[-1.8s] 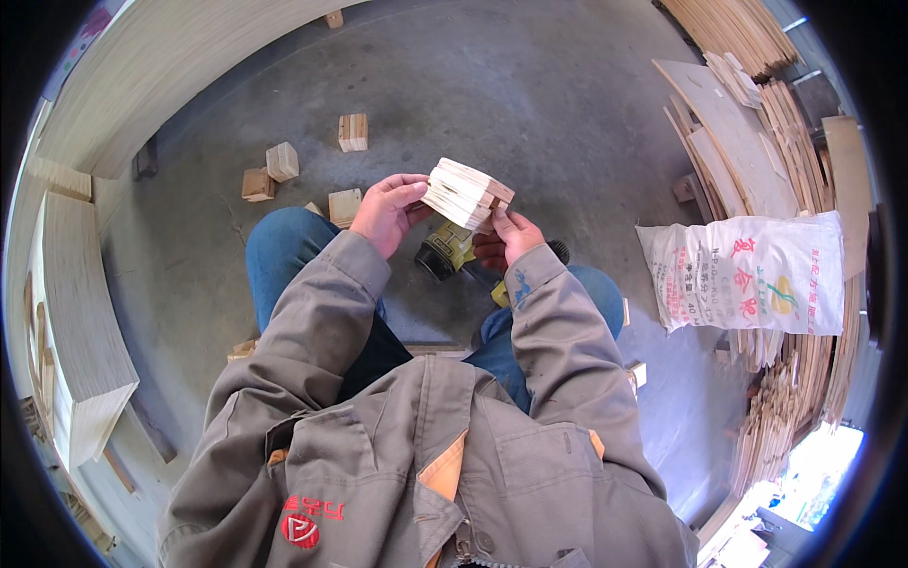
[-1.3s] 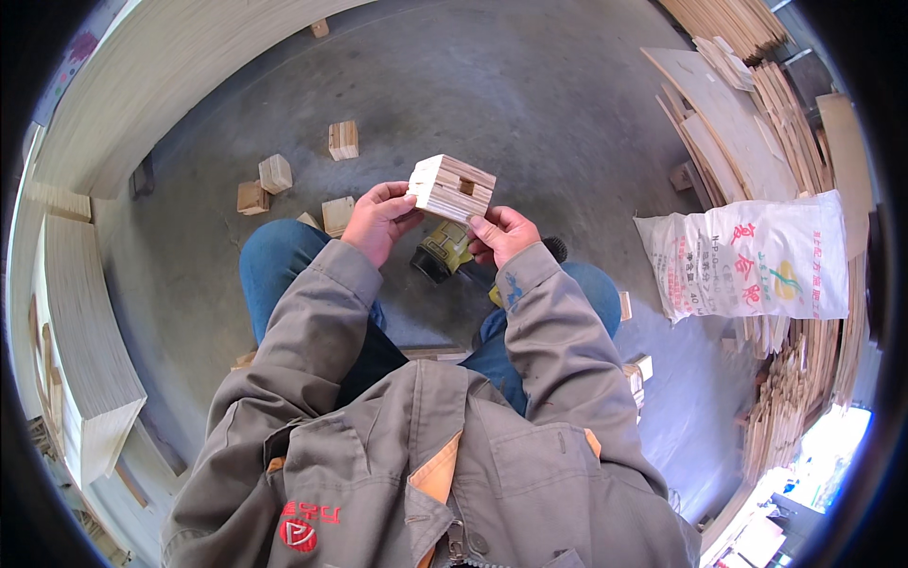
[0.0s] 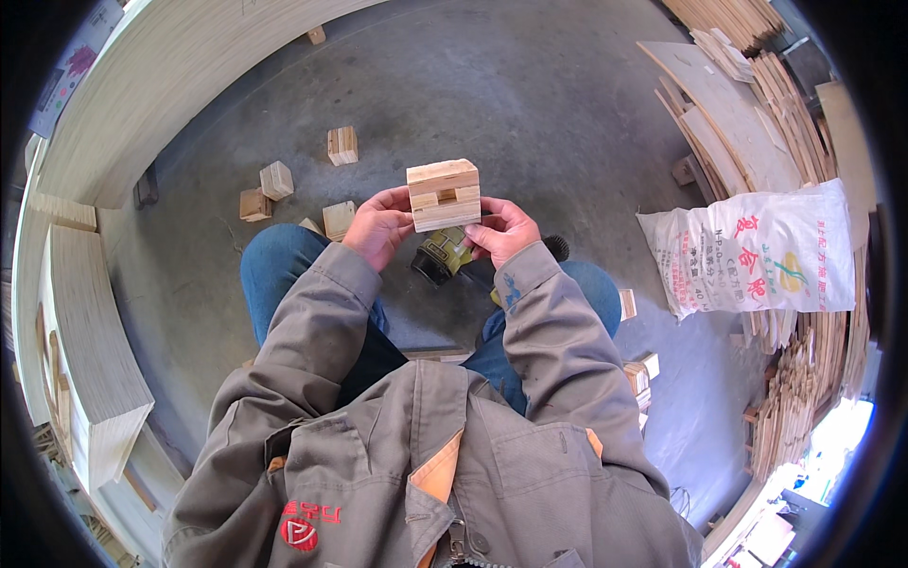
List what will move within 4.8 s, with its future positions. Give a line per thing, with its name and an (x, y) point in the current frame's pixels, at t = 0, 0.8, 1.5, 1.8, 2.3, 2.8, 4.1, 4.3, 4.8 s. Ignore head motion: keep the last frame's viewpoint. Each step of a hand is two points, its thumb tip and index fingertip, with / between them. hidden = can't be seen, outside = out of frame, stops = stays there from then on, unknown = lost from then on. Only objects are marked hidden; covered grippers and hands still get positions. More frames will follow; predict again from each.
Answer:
layered wooden block with square hole: (444, 195) (424, 201) (409, 193) (391, 188) (373, 193) (391, 202) (422, 203) stops
left hand: (409, 219)/(417, 189) (383, 174)/(410, 180) (372, 178)/(389, 178) (351, 179)/(366, 179) (333, 188)/(352, 186) (354, 186)/(371, 189) (410, 213)/(415, 198) (410, 212)/(415, 197) (404, 205)/(413, 200)
right hand: (469, 227)/(470, 201) (460, 241)/(457, 212) (465, 235)/(466, 214) (457, 229)/(459, 215) (457, 213)/(460, 167) (438, 224)/(454, 183) (440, 225)/(446, 196) unknown

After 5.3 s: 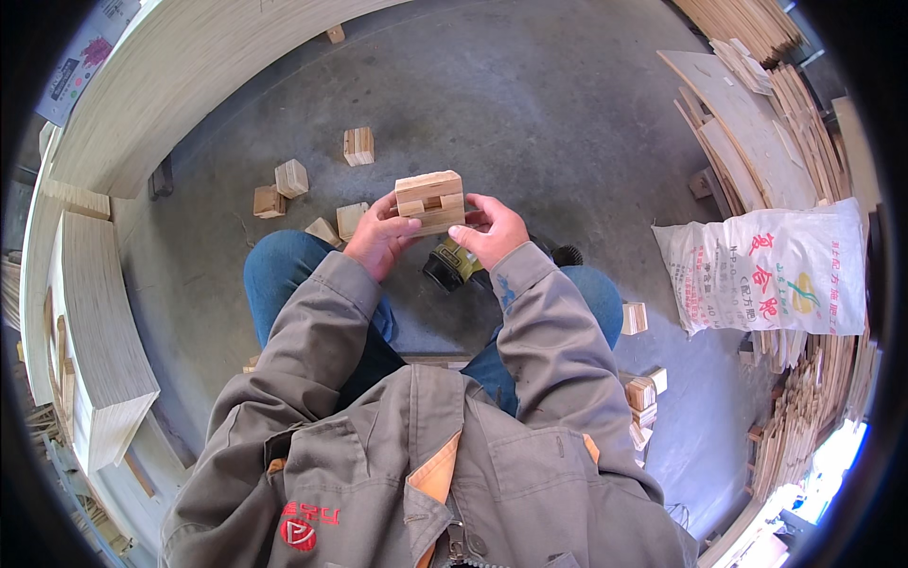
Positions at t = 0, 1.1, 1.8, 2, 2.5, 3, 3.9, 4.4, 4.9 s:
layered wooden block with square hole: (430, 203) (460, 199) (654, 330) (582, 406) (564, 433) (578, 436) hidden hidden hidden
tan wooden block with dark knot: (359, 146) (359, 146) (359, 146) (359, 146) (359, 146) (359, 146) (359, 146) (361, 147) (381, 93)
left hand: (414, 222)/(420, 191) (440, 251)/(409, 156) (387, 204)/(385, 191) (397, 203)/(396, 191) (405, 197)/(404, 182) (339, 167)/(335, 145) (367, 157)/(329, 143) (360, 149)/(354, 159) (338, 100)/(382, 107)
right hand: (454, 230)/(467, 199) (498, 199)/(489, 191) (658, 356)/(648, 343) (588, 414)/(579, 409) (566, 437)/(563, 448) (576, 420)/(577, 419) (534, 245)/(550, 207) (539, 241)/(561, 211) (542, 252)/(555, 215)

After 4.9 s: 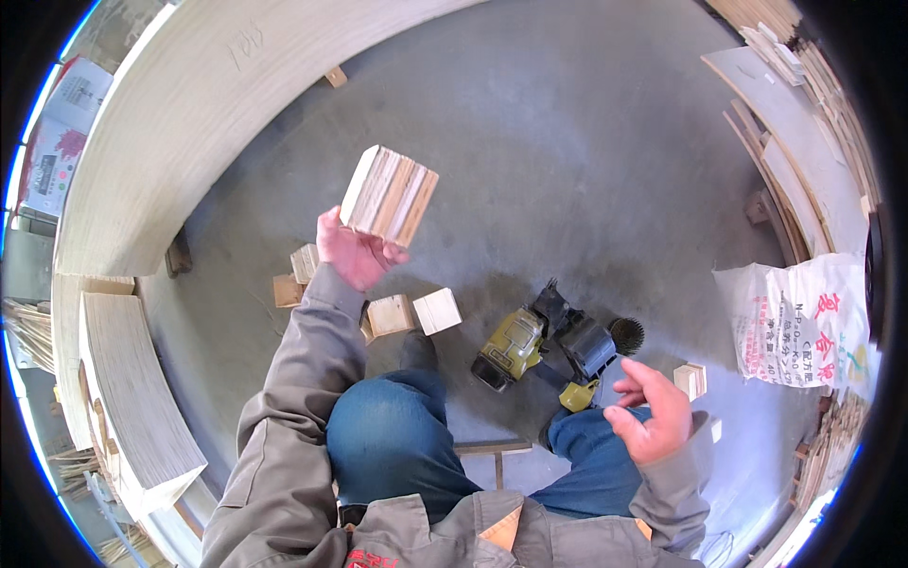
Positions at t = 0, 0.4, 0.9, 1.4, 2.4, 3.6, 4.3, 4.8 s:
tan wooden block with dark knot: (389, 196) (418, 277) (472, 252) (494, 287) stops
pale wooden block with nail holes: (305, 263) (305, 263) (305, 263) (305, 263) (313, 260) (428, 249) stops
brown layered wooden block with edge notch: (288, 291) (288, 291) (288, 291) (288, 291) (288, 291) (288, 291) (289, 293) (321, 266)
left hand: (333, 210)/(395, 202) (354, 307)/(405, 234) (441, 249)/(444, 237) (486, 285)/(475, 273) (322, 266)/(290, 256) (422, 251)/(422, 249) (297, 302)/(266, 291) (325, 287)/(303, 260)
right hand: (610, 415)/(629, 364) (609, 412)/(624, 365) (616, 436)/(633, 382) (629, 426)/(638, 372) (608, 398)/(628, 354) (621, 398)/(626, 356) (616, 390)/(622, 349) (605, 390)/(624, 349)

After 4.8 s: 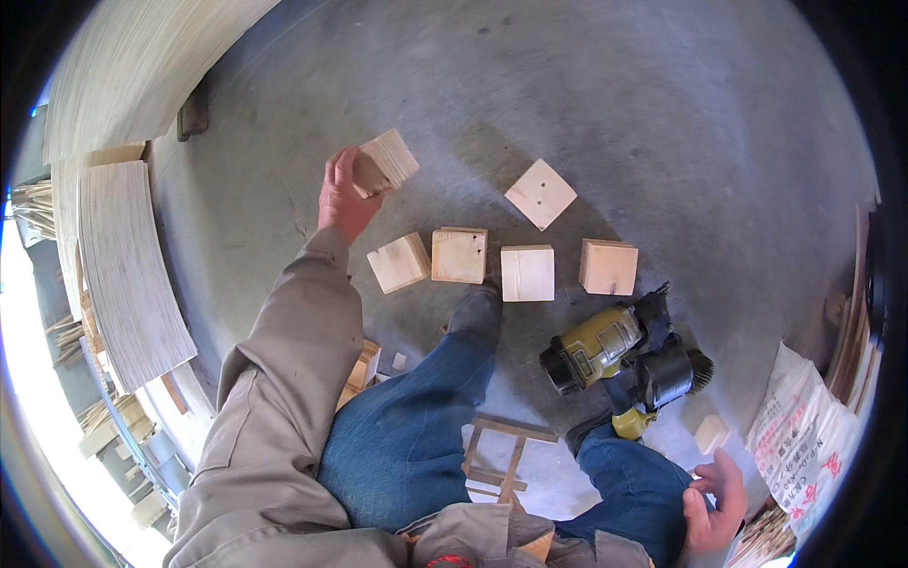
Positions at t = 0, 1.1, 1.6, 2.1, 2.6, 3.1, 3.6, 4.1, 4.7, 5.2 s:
brown layered wooden block with edge notch: (383, 163) (513, 153) (747, 314) hidden hidden hidden (767, 543) (783, 532) (789, 520) (788, 523)
left hand: (381, 191)/(358, 149) (480, 191)/(466, 122) (623, 257)/(608, 117) unknown
right hand: (689, 494)/(721, 452) (686, 510)/(725, 467) (682, 510)/(719, 473) (754, 522)/(767, 451) (765, 560)/(797, 457) (758, 531)/(821, 437) (772, 500)/(800, 415) (766, 501)/(798, 414) (798, 468)/(798, 405) (814, 448)/(811, 398)

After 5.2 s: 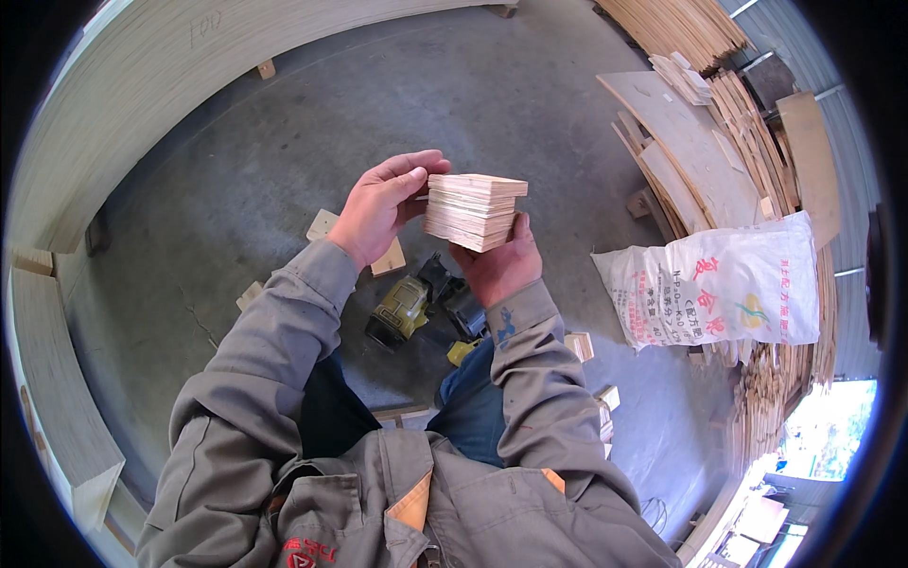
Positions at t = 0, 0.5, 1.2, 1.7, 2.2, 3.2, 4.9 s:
brown layered wooden block with edge notch: (474, 210) (489, 213) (490, 212) (470, 201) (460, 197) (455, 196) (440, 199)
left hand: (420, 169)/(442, 154) (423, 173)/(446, 163) (461, 266)/(461, 161) (445, 241)/(447, 169) (442, 224)/(438, 161) (445, 219)/(443, 166) (412, 185)/(446, 182)
right hand: (528, 211)/(487, 194) (538, 213)/(488, 191) (534, 216)/(483, 196) (531, 211)/(478, 205) (536, 210)/(493, 201) (525, 217)/(500, 204) (477, 259)/(489, 213)

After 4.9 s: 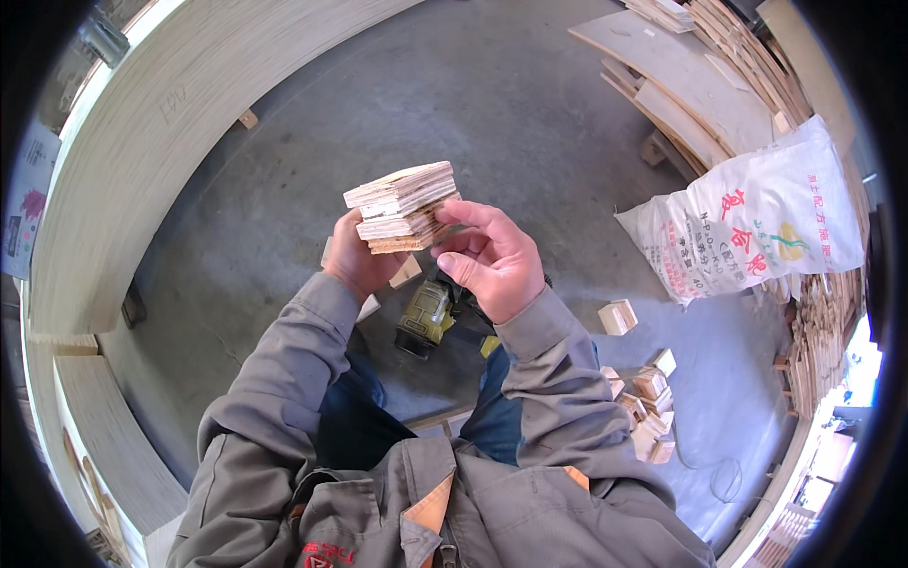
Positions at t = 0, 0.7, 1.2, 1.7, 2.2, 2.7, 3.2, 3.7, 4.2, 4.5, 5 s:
brown layered wooden block with edge notch: (403, 206) (437, 242) (566, 197) (601, 415) (632, 450) hidden hidden hidden hidden hidden hidden
left hand: (378, 198)/(414, 185) (423, 205)/(460, 206) (422, 200)/(442, 207) (409, 225)/(409, 219) (411, 286)/(415, 270) (328, 204)/(326, 197) (358, 252)/(355, 233) (439, 365)/(444, 343) (424, 381)/(436, 352) (410, 391)/(426, 353) (378, 367)/(387, 339)
right hand: (447, 259)/(448, 207) (455, 282)/(487, 196) (546, 241)/(604, 191) (604, 417)/(599, 422) (629, 453)/(623, 454) (642, 428)/(636, 427) (674, 279)/(687, 262) (462, 312)/(466, 282) (453, 326)/(464, 306) (436, 279)/(444, 257) (403, 276)/(408, 249)

